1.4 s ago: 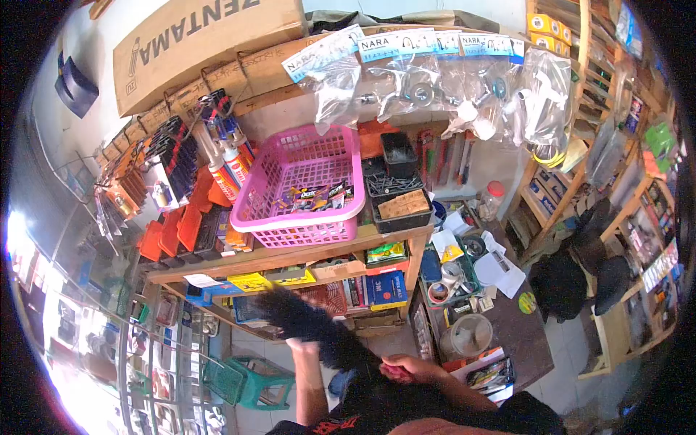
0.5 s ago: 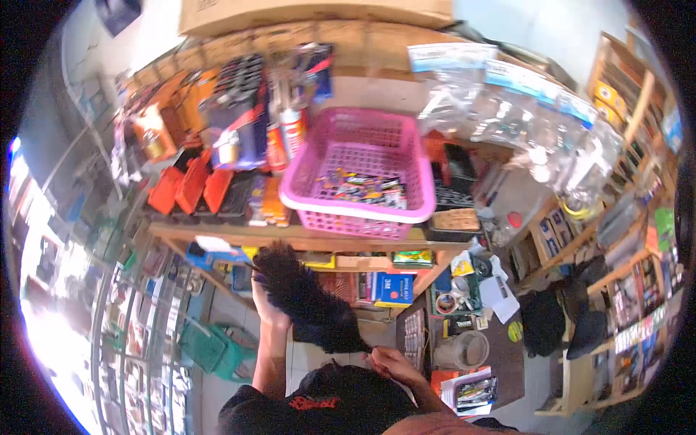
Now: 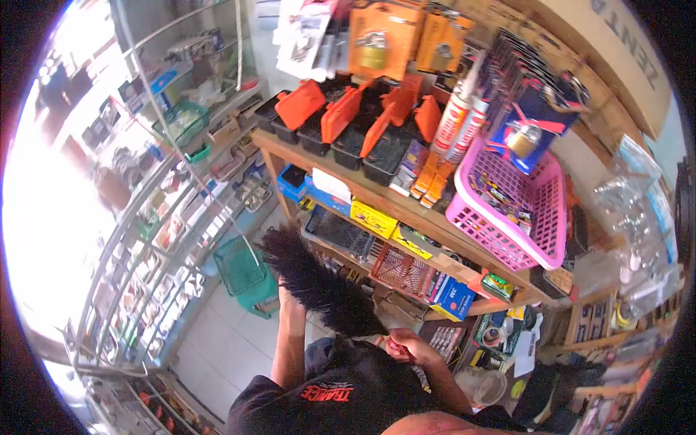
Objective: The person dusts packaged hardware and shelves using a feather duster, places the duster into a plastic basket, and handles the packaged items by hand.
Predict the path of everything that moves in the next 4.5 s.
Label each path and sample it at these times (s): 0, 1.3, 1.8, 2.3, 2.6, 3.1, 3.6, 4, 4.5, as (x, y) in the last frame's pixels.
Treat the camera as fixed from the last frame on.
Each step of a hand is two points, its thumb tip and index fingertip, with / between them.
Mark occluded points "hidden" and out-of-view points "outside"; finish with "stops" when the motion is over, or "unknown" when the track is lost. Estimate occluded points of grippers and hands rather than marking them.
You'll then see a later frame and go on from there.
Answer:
dark feather duster with pink handle: (328, 291) (298, 269) (323, 261) (332, 277) (448, 261) (554, 227) (538, 220) stops
padlock in purple and yellow pack: hidden (292, 233) (311, 233) (330, 234) (324, 242) (336, 246) (428, 265) (563, 235) (580, 138)
left hand: (283, 258)/(296, 247) (256, 235)/(285, 220) (286, 221)/(315, 215) (302, 222)/(331, 218) (301, 225)/(329, 219) (321, 225)/(345, 226) (433, 238)/(441, 245) (565, 251)/(578, 242) (462, 253)/(460, 239)
right hand: (392, 333)/(379, 344) (360, 311)/(366, 326) (369, 324)/(368, 338) (378, 340)/(381, 341) (455, 358)/(451, 358) (552, 291)/(563, 267) (471, 324)/(508, 304) (552, 279)/(574, 260) (602, 184)/(592, 173)

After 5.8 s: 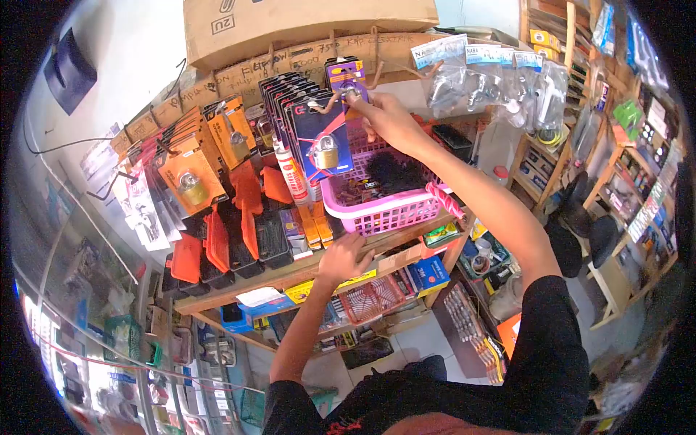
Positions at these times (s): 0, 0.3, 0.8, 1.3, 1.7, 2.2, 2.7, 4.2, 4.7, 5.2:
dark feather duster with pink handle: (400, 174) (400, 174) (394, 179) (393, 160) (381, 156) (388, 157) (388, 157) (388, 157) (388, 157) (409, 147)
padlock in purple and yellow pack: hidden hidden hidden hidden hidden hidden hidden (404, 188) (379, 166) (382, 166)
left hand: (372, 252)/(363, 243) (371, 253)/(362, 243) (369, 249)/(358, 243) (368, 248)/(358, 241) (368, 250)/(358, 242) (369, 255)/(361, 239) (370, 254)/(361, 242) (393, 156)/(420, 156) (341, 146)/(390, 143) (347, 145)/(394, 147)
right hand: (349, 97)/(357, 119) (346, 97)/(352, 117) (377, 172)/(404, 170) (413, 165)/(401, 153) (389, 160)/(379, 148) (364, 200)/(340, 184) (368, 197)/(354, 186) (410, 203)/(410, 171) (418, 180)/(430, 146) (460, 205)/(462, 192)

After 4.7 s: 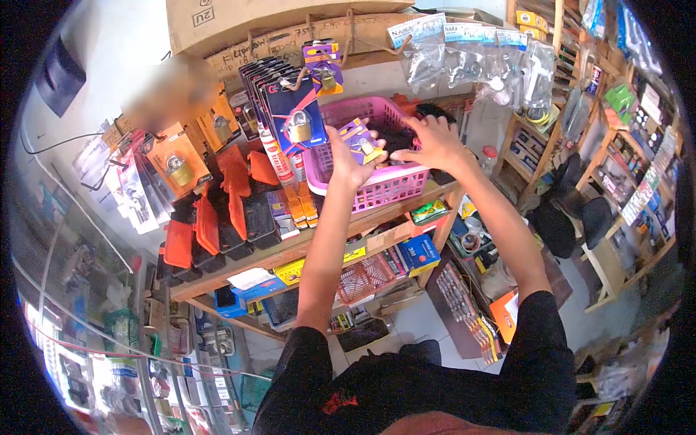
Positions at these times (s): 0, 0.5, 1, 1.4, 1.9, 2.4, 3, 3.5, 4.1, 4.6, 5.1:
dark feather duster with pink handle: (396, 136) (388, 122) (401, 196) (389, 192) (382, 195) (380, 197) (401, 192) (398, 213) (396, 220) (392, 207) (389, 186)
left hand: (321, 126)/(370, 120) (328, 124)/(373, 124) (338, 120)/(387, 123) (341, 117)/(386, 120) (342, 117)/(387, 125) (338, 116)/(390, 125) (346, 115)/(388, 122) (344, 115)/(393, 129) (343, 115)/(386, 126) (344, 117)/(384, 125) (338, 121)/(380, 114)
right hand: (398, 155)/(409, 121) (442, 179)/(444, 166) (430, 282)/(431, 269) (411, 281)/(414, 259) (402, 276)/(408, 254) (396, 281)/(399, 262) (414, 274)/(417, 255) (408, 288)/(413, 270) (405, 297)/(411, 278) (410, 286)/(416, 268) (416, 270)/(420, 251)

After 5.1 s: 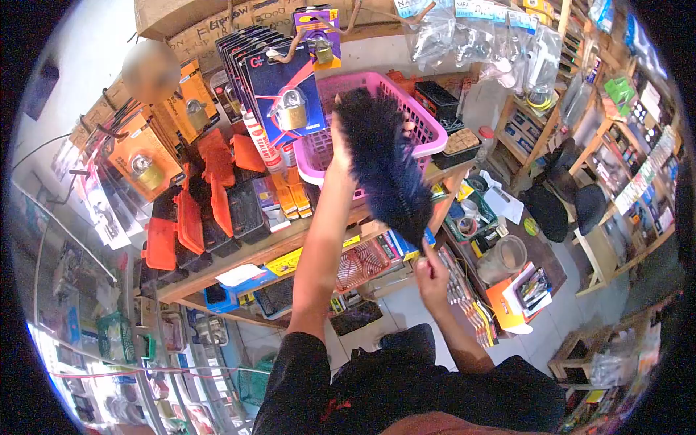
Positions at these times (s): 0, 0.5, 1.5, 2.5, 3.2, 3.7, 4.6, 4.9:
dark feather duster with pink handle: (389, 172) (375, 156) (380, 184) (435, 116) (391, 137) (393, 197) (393, 203) (399, 179)
left hand: (333, 101)/(383, 93) (370, 102)/(408, 109) (334, 95)/(400, 105) (344, 95)/(393, 102) (350, 92)/(403, 100) stops
right hand: (418, 263)/(422, 243) (410, 252)/(412, 231) (390, 270)/(391, 250) (439, 213)/(414, 203) (416, 218)/(404, 237) (408, 273)/(395, 284) (416, 277)/(401, 292) (428, 260)/(413, 276)

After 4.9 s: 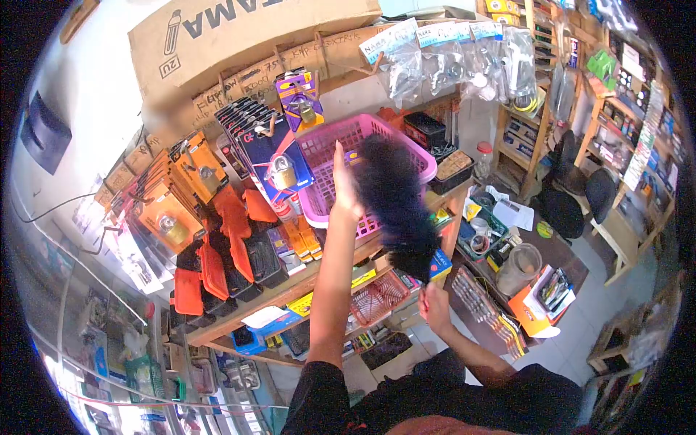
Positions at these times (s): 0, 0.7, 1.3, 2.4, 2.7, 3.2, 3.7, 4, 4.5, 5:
dark feather duster with pink handle: (398, 212) (398, 212) (383, 212) (384, 216) (386, 218) (388, 198) (387, 160) (366, 154) (386, 187) (480, 207)
padlock in purple and yellow pack: (353, 161) hidden hidden hidden hidden hidden hidden hidden hidden (366, 169)
left hand: (336, 141)/(386, 144) (330, 146)/(382, 144) (334, 142)/(386, 139) (337, 157)/(386, 148) (340, 151)/(384, 146) (337, 147)/(371, 137) (339, 145)/(373, 137) (339, 146)/(375, 139) (342, 144)/(376, 137) (334, 145)/(383, 144)
right hand: (435, 283)/(425, 299) (421, 290)/(417, 307) (419, 287)/(415, 305) (427, 289)/(421, 304) (422, 297)/(421, 307) (429, 279)/(429, 292) (433, 247)/(421, 245) (407, 229)/(398, 230) (412, 270)/(411, 268) (455, 299)/(437, 305)

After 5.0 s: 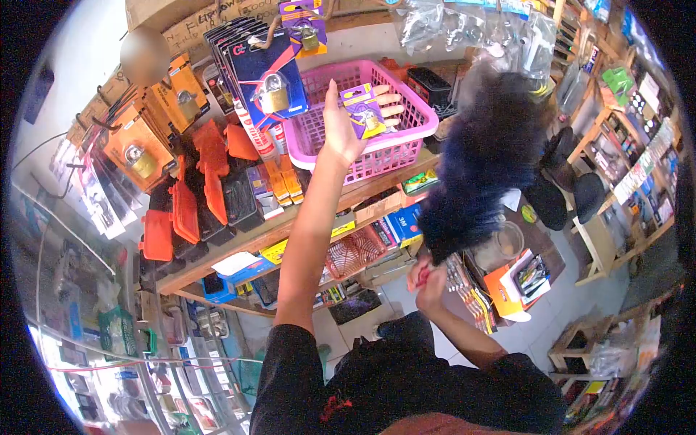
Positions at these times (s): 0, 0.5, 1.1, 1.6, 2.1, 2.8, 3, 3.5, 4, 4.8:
dark feather duster with pink handle: (478, 174) (376, 181) (377, 205) (403, 143) (395, 173) (428, 176) (395, 176) (408, 247) (388, 167) (372, 176)
padlock in purple and yellow pack: (365, 111) (357, 99) (365, 110) (360, 115) (366, 100) (371, 113) (368, 110) (372, 116) (374, 108) (377, 96)
left hand: (333, 80)/(387, 87) (327, 82)/(391, 89) (330, 79)/(391, 91) (338, 77)/(389, 82) (347, 74)/(397, 90) (352, 79)/(391, 98) (354, 80)/(392, 100) (356, 79)/(396, 103) (350, 79)/(393, 94) (346, 81)/(392, 98)
right hand: (439, 266)/(420, 269) (393, 261)/(388, 263) (385, 275)/(384, 280) (401, 230)/(403, 237) (390, 251)/(400, 259) (406, 253)/(408, 260) (388, 254)/(392, 264) (405, 305)/(410, 314) (398, 252)/(408, 262) (382, 248)/(389, 254)

